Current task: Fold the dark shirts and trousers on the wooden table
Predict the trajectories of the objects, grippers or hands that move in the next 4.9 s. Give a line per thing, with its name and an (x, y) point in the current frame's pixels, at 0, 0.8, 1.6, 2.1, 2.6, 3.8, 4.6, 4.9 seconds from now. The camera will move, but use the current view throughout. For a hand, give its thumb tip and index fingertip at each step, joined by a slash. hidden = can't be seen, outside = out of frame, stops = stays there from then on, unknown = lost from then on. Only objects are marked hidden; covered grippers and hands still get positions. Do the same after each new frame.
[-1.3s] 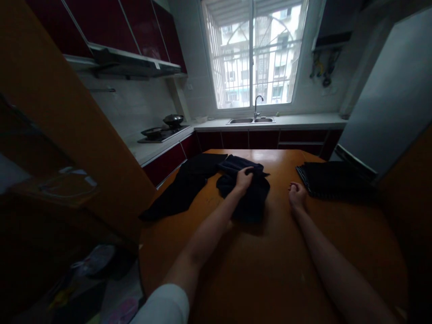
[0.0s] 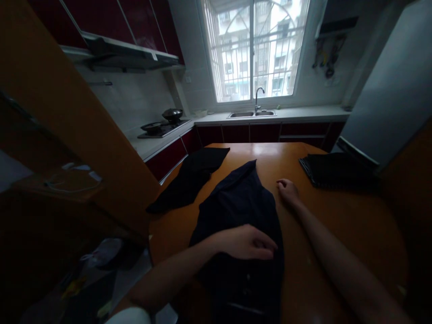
navy button-up shirt: (240, 229) (247, 233) (247, 226) (248, 228) (249, 224) (253, 217) (255, 222) (255, 222)
left hand: (270, 251)/(276, 243) (241, 181)/(242, 178) (212, 159)/(213, 157) (240, 169)/(242, 166) (255, 184)/(255, 178) (260, 189)/(263, 182) stops
right hand: (279, 183)/(275, 182) (270, 186)/(268, 180) (281, 186)/(276, 182) (261, 197)/(256, 194) (293, 189)/(296, 199) (336, 198)/(335, 198) (350, 248)/(336, 233) (354, 230)/(352, 232)

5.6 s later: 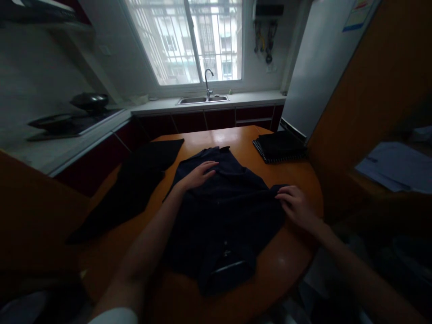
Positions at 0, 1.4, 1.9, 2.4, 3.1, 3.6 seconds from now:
navy button-up shirt: (221, 209) (222, 214) (221, 225) (221, 216) (225, 214) (228, 211)
left hand: (215, 173)/(219, 165) (184, 273)/(189, 270) (178, 186)/(181, 178) (184, 157)/(186, 157) (185, 159)/(182, 150) (194, 164)/(193, 160)
right hand: (281, 200)/(274, 199) (274, 242)/(275, 248) (248, 175)/(247, 176) (225, 158)/(225, 159) (240, 155)/(242, 152) (250, 148)/(250, 147)

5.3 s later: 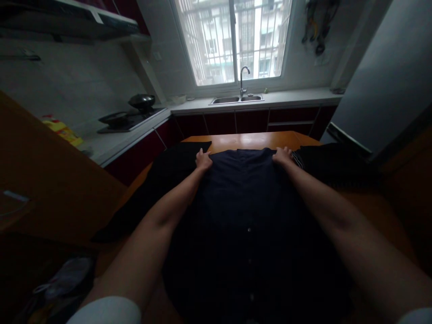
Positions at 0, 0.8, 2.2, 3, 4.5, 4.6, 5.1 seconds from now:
left hand: (213, 159)/(214, 153) (243, 168)/(241, 161) unknown

